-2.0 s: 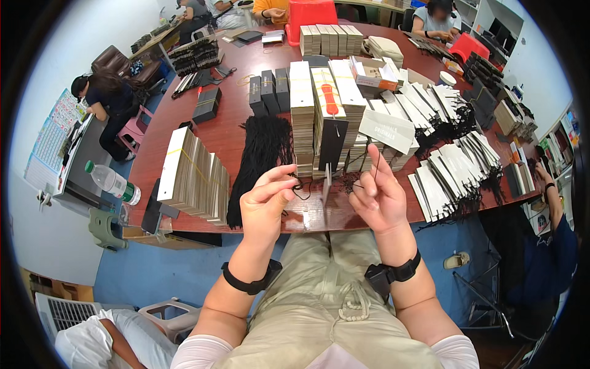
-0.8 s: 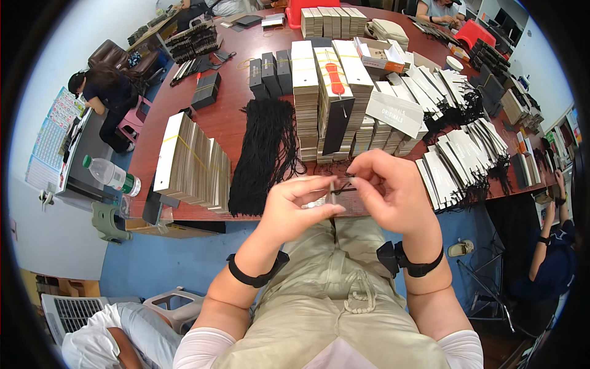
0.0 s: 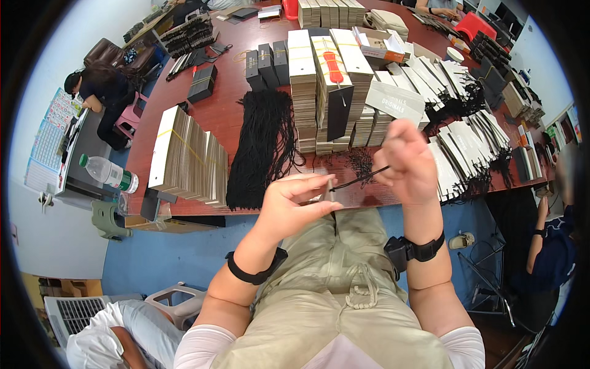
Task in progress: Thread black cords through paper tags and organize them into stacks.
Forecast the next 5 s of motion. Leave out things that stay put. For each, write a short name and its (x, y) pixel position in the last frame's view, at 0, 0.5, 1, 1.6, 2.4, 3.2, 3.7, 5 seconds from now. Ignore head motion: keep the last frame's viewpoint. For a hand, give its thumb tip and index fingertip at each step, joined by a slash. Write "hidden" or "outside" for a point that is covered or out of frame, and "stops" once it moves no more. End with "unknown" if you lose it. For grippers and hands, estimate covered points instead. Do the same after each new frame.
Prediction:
grey paper hang tag: (327, 192) (340, 195) (385, 190) (453, 169) hidden hidden hidden hidden
black cord: (360, 179) (357, 194) (421, 201) hidden hidden hidden hidden hidden
black cord: hidden hidden hidden (303, 173) (319, 173) (330, 186) (332, 189) (329, 178)
left hand: (329, 209)/(331, 178) (339, 209)/(343, 180) (325, 195)/(321, 169) (313, 177)/(309, 170) (316, 178)/(313, 177) (327, 195)/(333, 201) (325, 192)/(325, 178) (324, 182)/(324, 184)
right hand: (398, 147)/(393, 138) (367, 199)/(379, 210) (415, 186)/(416, 195) (470, 183)/(471, 189) (335, 167)/(327, 162) (338, 182)/(331, 179) (337, 184)/(329, 182) (383, 175)/(388, 171)

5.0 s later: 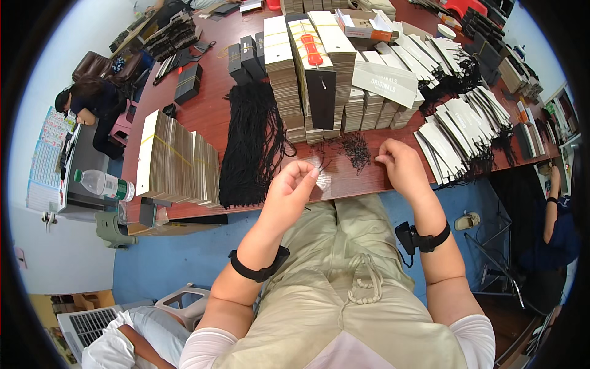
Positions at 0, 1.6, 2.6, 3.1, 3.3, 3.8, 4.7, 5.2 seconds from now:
black cord: (322, 167) (326, 187) (322, 190) (323, 189) (331, 185) (325, 188) (335, 165) (339, 163)
left hand: (316, 172)/(316, 174) (322, 173)/(322, 172) (320, 171)/(321, 172) (330, 176)/(334, 176) (329, 184)/(333, 189) (328, 162)/(326, 158) (323, 175)/(322, 170) (325, 178)/(324, 175)
right hand: (379, 160)/(385, 155) (344, 159)/(342, 164) (334, 165)/(326, 164) (339, 162)/(336, 163) (349, 168)/(344, 166) (324, 187)/(326, 183) (336, 169)/(342, 167) (335, 172)/(344, 170)

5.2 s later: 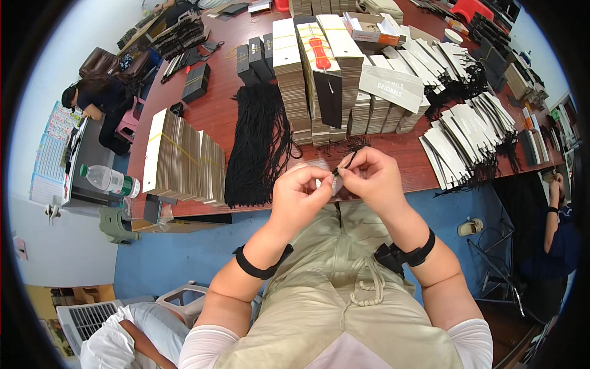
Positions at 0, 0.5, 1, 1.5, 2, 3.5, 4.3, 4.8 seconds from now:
black cord: (344, 166) (342, 169) (342, 170) (330, 173) (331, 181) (320, 159) (331, 97) (324, 94)
grey paper hang tag: hidden hidden hidden hidden hidden (401, 74) (337, 109) (330, 98)
left hand: (330, 181)/(329, 178) (325, 174)/(328, 174) (324, 178)/(328, 176) (322, 179)/(323, 176) (323, 183)/(326, 180) (315, 163)/(325, 174) (316, 109)/(328, 119) (309, 104)/(321, 115)
right hand: (340, 175)/(349, 173) (338, 177)/(345, 175) (340, 177)/(348, 177) (348, 167)/(344, 158) (343, 183)/(340, 181) (403, 101)/(409, 96) (336, 127)/(340, 123) (333, 113)/(345, 96)

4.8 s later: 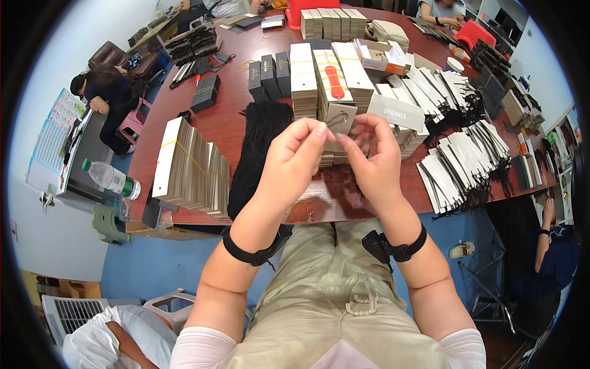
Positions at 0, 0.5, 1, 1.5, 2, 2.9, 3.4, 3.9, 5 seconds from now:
black cord: (336, 121) (337, 131) (337, 144) (358, 151) (357, 164) (339, 179) (350, 179) (343, 190) hidden
grey paper hang tag: (339, 124) (343, 135) (333, 167) (333, 184) (341, 186) (335, 205) (335, 202) (329, 198) (385, 196)
black paper tag: hidden hidden hidden (328, 183) (335, 186) (326, 207) hidden hidden hidden
left hand: (322, 128)/(330, 140) (323, 142)/(331, 155) (325, 169)/(331, 178) (304, 173)/(308, 165) (298, 180)/(299, 173) (322, 192)/(324, 165) (336, 215)/(342, 188) (331, 215)/(332, 179) (326, 209)/(328, 180)
right hand: (341, 138)/(353, 123) (349, 128)/(353, 121) (342, 130)/(343, 133) (391, 131)/(383, 139) (399, 139)/(396, 148) (334, 176)/(328, 174) (348, 171)/(341, 176) (371, 165)/(366, 166) (411, 199)/(411, 202)

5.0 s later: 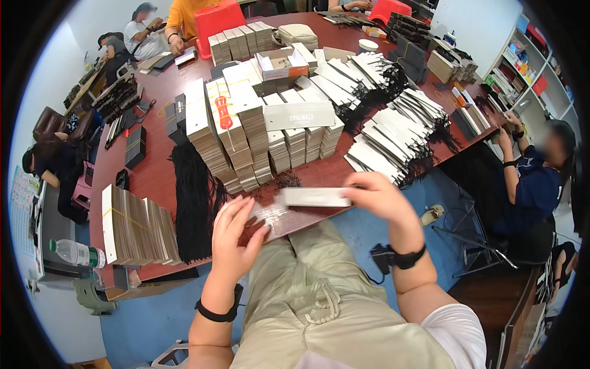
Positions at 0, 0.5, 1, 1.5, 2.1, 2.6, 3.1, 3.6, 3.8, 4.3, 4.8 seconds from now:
grey paper hang tag: (316, 197) (386, 161) hidden hidden hidden hidden hidden hidden hidden hidden hidden
stack of black paper tags: (127, 265) (127, 265) (127, 265) (127, 265) (127, 265) (127, 265) (127, 265) (139, 227) (139, 238) (152, 292) (256, 198)
left hand: (261, 229)/(252, 202) (250, 223)/(246, 210) (250, 226)/(247, 215) (249, 223)/(246, 213) (246, 224)/(245, 216) (246, 228)/(245, 223) (169, 274)/(166, 273) (151, 231)/(131, 228) (148, 231)/(137, 233) (181, 289)/(170, 274) (269, 205)/(252, 183)
right hand: (343, 192)/(344, 194) (384, 170)/(394, 152) (357, 161)/(361, 138) (362, 155)/(371, 135) (340, 160)/(344, 154) (325, 155)/(333, 154) (336, 174)/(332, 160) (338, 170)/(334, 157) (337, 171)/(332, 157) (330, 166)/(331, 160) (263, 210)/(250, 178)

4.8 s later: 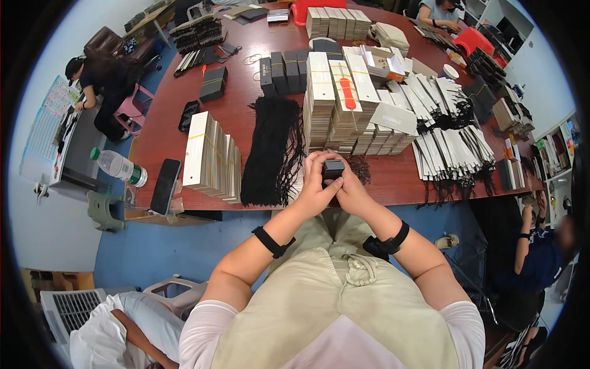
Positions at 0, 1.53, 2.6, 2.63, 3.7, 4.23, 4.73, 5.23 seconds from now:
stack of black paper tags: (333, 171) (333, 169) (343, 188) (344, 188) (338, 183) (345, 180) (343, 193) (350, 149)
left hand: (340, 180)/(332, 157) (340, 174)/(333, 159) (339, 171)/(341, 174) (338, 171)/(341, 173) (345, 194)/(343, 171) (339, 194)/(341, 175) (342, 223)/(347, 200) (352, 108)/(355, 100)
right hand: (332, 182)/(331, 151) (326, 196)/(320, 179) (356, 189)/(332, 194) (360, 188)/(333, 195) (331, 202)/(330, 182) (341, 192)/(343, 150) (346, 199)/(327, 187) (350, 153)/(347, 140)

